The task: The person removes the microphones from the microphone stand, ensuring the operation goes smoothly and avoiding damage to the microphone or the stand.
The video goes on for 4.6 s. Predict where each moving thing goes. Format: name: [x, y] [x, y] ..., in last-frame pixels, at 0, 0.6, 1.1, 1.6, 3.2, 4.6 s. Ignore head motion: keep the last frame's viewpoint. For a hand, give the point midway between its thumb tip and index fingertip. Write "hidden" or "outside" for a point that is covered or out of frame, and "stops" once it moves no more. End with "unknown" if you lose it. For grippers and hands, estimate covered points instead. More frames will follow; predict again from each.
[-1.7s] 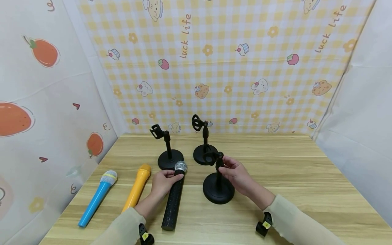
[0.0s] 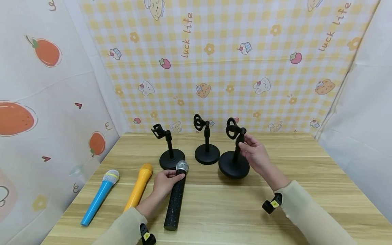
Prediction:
black microphone stand: [236, 155] [245, 149] [249, 144] [251, 143] [253, 146] hidden
right hand: [239, 140] [248, 132] [253, 129] [255, 128] [257, 131] unknown

